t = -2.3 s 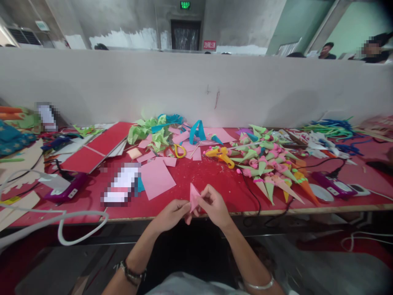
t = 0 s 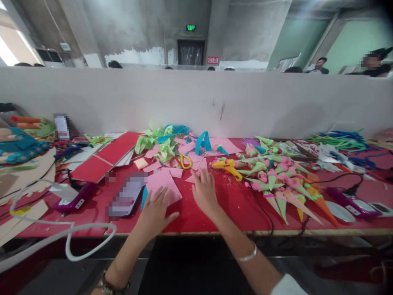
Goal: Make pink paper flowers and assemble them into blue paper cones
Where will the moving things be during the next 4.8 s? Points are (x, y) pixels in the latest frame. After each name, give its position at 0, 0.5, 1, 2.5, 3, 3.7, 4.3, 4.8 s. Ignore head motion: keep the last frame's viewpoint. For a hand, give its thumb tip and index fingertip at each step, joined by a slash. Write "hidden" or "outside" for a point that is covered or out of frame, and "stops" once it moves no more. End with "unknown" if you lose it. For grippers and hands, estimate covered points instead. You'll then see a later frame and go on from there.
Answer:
pink paper sheet: (163, 185) (173, 204) (179, 208) (194, 192) (218, 189) (214, 200) (207, 201) (206, 201)
left hand: (178, 214)/(174, 195) (166, 234)/(178, 215) (167, 233)/(172, 201) unknown
right hand: (193, 186)/(189, 172) (184, 239)/(179, 215) (183, 236)/(183, 226) (212, 200)/(211, 201) (237, 198)/(233, 197) (227, 209)/(222, 211) (208, 196)/(207, 196) (207, 194)/(209, 196)

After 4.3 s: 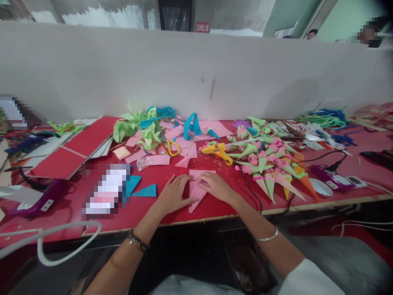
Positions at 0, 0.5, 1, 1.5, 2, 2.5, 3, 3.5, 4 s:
pink paper sheet: (197, 189) (196, 189) (197, 189) (197, 189) (196, 189) (200, 186) (202, 185) (203, 183) (200, 187)
left hand: (197, 199)/(194, 179) (195, 201)/(193, 178) (195, 205)/(194, 179) (193, 209)/(195, 188) (191, 211)/(194, 186) (192, 212)/(195, 187) (191, 211)/(194, 186) (196, 216)/(205, 191) (198, 227)/(201, 198)
right hand: (197, 184)/(197, 184) (197, 182)/(199, 184) (197, 182)/(199, 183) (197, 181)/(199, 183) (198, 183)/(199, 180) (205, 212)/(195, 208) (226, 192)/(216, 183) (212, 200)/(207, 187) (212, 222)/(206, 198)

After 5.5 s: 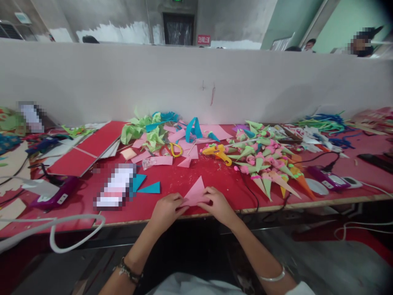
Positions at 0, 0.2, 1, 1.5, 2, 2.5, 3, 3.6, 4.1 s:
left hand: (187, 205)/(185, 203) (186, 202)/(179, 204) (182, 206)/(194, 203) (163, 210)/(183, 207) (166, 211)/(183, 207) (165, 211)/(182, 208) (167, 212)/(181, 207) (163, 212)/(179, 208) (164, 214)/(180, 208)
right hand: (197, 203)/(200, 203) (198, 201)/(202, 202) (199, 197)/(201, 199) (200, 199)/(199, 185) (193, 208)/(184, 204) (205, 206)/(196, 204) (203, 210)/(195, 204) (203, 212)/(196, 205) (202, 202)/(194, 187)

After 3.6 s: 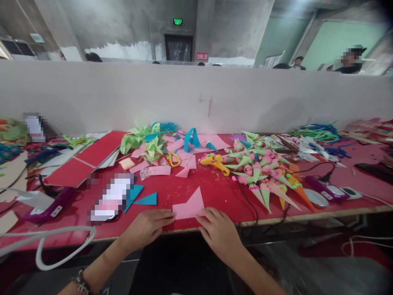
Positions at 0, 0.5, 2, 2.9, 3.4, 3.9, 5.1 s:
pink paper sheet: (191, 206) (189, 207) (198, 194) (195, 195) stops
left hand: (160, 225)/(177, 221) (161, 228)/(178, 222) (187, 209)/(183, 211) (183, 208)/(178, 214) (175, 207)/(175, 206) (135, 192)/(132, 176) (192, 237)/(195, 213)
right hand: (201, 226)/(195, 218) (200, 215)/(192, 199) (206, 197)/(207, 192) (201, 192)/(202, 195) stops

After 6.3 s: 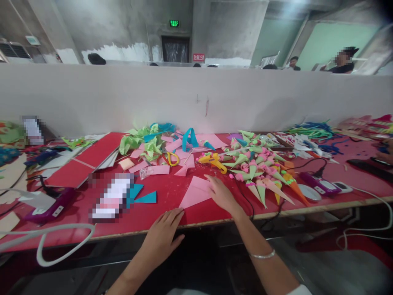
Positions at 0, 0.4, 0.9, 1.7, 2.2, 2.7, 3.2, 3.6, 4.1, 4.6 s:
pink paper sheet: (196, 193) (192, 192) (192, 203) (183, 202) (182, 201) (178, 198) (176, 197) (164, 194) (168, 190) (174, 198)
pink rectangular paper strip: hidden hidden (203, 203) (190, 202) (186, 200) (184, 196) (190, 193) (209, 184) (234, 160) (171, 139)
left hand: (180, 232)/(185, 212) (179, 193)/(180, 181) (187, 184)/(184, 193) (183, 179)/(177, 192) (179, 177)/(175, 189) (175, 177)/(172, 188) (172, 186)/(162, 198) (158, 185)/(150, 197) (161, 189)/(161, 186) (168, 205)/(166, 194)
right hand: (210, 186)/(205, 175) (196, 180)/(194, 182) (197, 183)/(199, 190) (190, 181)/(195, 192) (186, 184)/(189, 194) (184, 186)/(188, 194) (190, 184)/(197, 193) (212, 176)/(214, 186) (241, 156)/(242, 155) (178, 138)/(180, 130)

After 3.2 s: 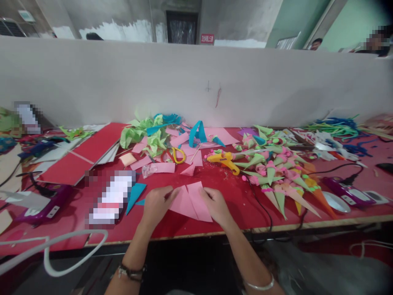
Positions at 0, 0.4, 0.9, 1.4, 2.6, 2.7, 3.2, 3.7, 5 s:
pink paper sheet: (182, 203) (169, 199) (174, 194) (180, 202) (198, 214) (199, 214) (196, 211) (194, 209) (191, 207)
pink rectangular paper strip: (200, 202) (222, 191) (255, 164) (178, 135) (179, 139) stops
left hand: (179, 190)/(167, 203) (162, 188)/(153, 201) (166, 193)/(165, 188) (173, 210)/(171, 197) (189, 223)/(194, 219) (192, 228)/(196, 221) (184, 224)/(194, 220) (182, 220)/(185, 219) (177, 209)/(175, 215)
right hand: (199, 189)/(207, 200) (226, 181)/(227, 193) (264, 160)/(264, 158) (186, 133)/(188, 124) (213, 221)/(203, 219) (214, 224)/(203, 219) (211, 221)/(202, 221) (209, 214)/(205, 219) (205, 199)/(205, 207)

